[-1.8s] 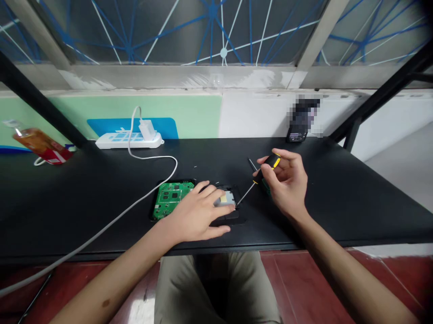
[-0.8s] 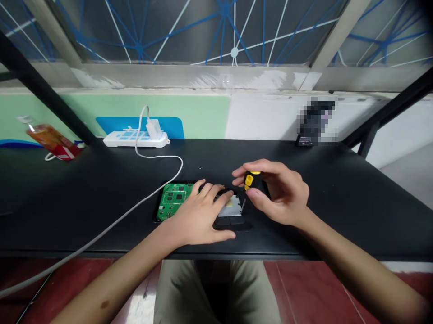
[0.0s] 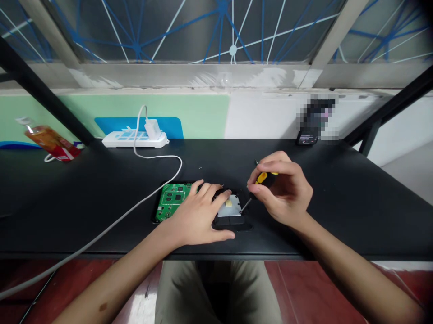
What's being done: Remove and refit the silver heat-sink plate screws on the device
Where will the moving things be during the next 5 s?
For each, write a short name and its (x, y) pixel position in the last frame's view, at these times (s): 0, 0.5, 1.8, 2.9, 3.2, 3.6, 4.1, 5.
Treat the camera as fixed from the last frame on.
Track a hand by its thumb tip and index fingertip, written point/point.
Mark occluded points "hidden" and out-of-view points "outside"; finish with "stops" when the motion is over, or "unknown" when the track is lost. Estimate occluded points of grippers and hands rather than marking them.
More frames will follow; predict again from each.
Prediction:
black and yellow screwdriver: (259, 184) (254, 183) (256, 189) (259, 188) (256, 188) (259, 194) (262, 192) (257, 190)
right hand: (250, 187)/(259, 168) (250, 185)/(260, 156) (265, 190)/(264, 170) (244, 194)/(262, 176) (265, 189)/(262, 168) (248, 197)/(264, 177) (248, 192)/(263, 176) (263, 188)/(261, 168)

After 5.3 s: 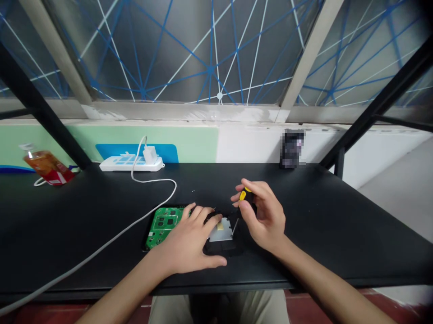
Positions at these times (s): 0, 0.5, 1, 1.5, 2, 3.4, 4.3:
black and yellow screwdriver: (242, 203) (242, 206) (243, 205) (244, 209) stops
right hand: (242, 204)/(244, 183) (253, 202)/(243, 183) (252, 202)/(244, 183) (253, 203)/(244, 189) (247, 207)/(242, 194) (253, 210)/(243, 191) (242, 216)/(245, 199)

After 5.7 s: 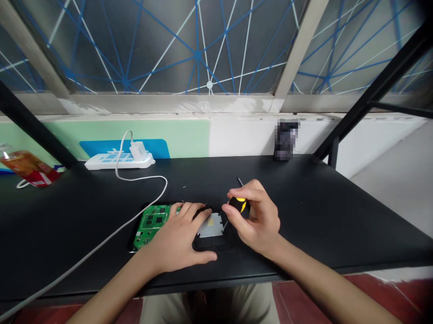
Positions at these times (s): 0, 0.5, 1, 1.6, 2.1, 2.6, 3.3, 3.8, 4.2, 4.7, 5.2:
black and yellow screwdriver: (235, 208) (233, 206) (233, 204) (234, 205) (237, 207) (223, 196) (220, 194) (218, 194) (218, 193) (223, 191) (224, 193)
left hand: (214, 256)/(213, 216) (214, 255)/(213, 214) (216, 256)/(214, 213) (213, 259)/(209, 211) (194, 201)/(196, 187) (189, 192)/(193, 189) (187, 192)/(189, 188) (187, 192)/(188, 186) (187, 193)/(189, 187) (182, 197)/(189, 198) (182, 208)/(190, 222)
right hand: (225, 205)/(230, 193) (225, 201)/(229, 189) (227, 203)/(233, 187) (228, 202)/(232, 187) (231, 202)/(236, 188) (220, 202)/(236, 194) (216, 200)/(229, 190) (216, 200)/(227, 189) (217, 198)/(228, 187) (229, 181)/(237, 173) (226, 178)/(232, 173)

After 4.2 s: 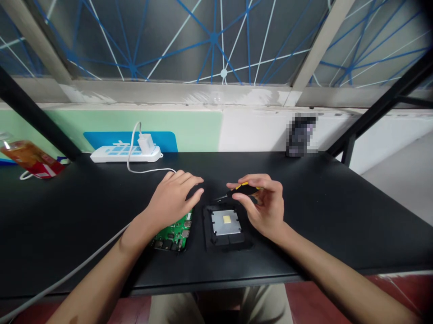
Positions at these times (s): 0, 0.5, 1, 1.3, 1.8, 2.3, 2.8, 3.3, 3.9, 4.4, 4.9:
left hand: (201, 189)/(202, 183) (196, 193)/(202, 195) (196, 205)/(205, 219) (197, 206)/(205, 220) (197, 207)/(206, 220) (197, 208)/(207, 221) (198, 210)/(209, 224) (198, 216)/(214, 229) stops
right hand: (235, 196)/(251, 185) (250, 178)/(258, 170) (244, 175)/(248, 169) (242, 175)/(246, 170) (240, 176)/(245, 171) (240, 176)/(244, 171) (241, 176)/(245, 170) (242, 176)/(246, 170) (243, 182)/(249, 170) (244, 183)/(251, 171) (245, 184)/(251, 172)

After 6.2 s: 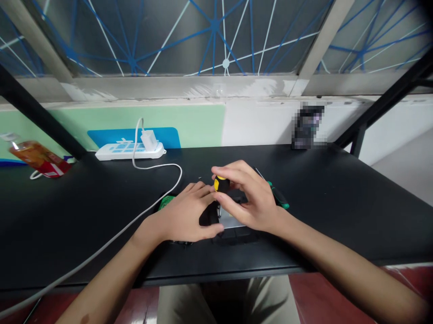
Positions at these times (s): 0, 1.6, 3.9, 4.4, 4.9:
black and yellow screwdriver: (221, 190) (228, 197) stops
left hand: (219, 226)/(225, 204) (230, 257)/(232, 202) (229, 257)/(233, 206) stops
right hand: (219, 195)/(212, 171) (234, 193)/(225, 176) (233, 201)/(223, 175) (226, 200)/(223, 179) (221, 198)/(220, 179)

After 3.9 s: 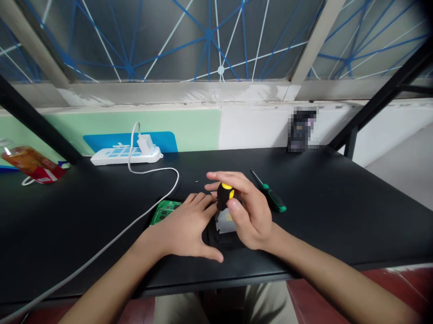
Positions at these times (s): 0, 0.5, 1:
right hand: (229, 204)/(218, 178) (222, 204)/(218, 182) (218, 201)/(215, 182)

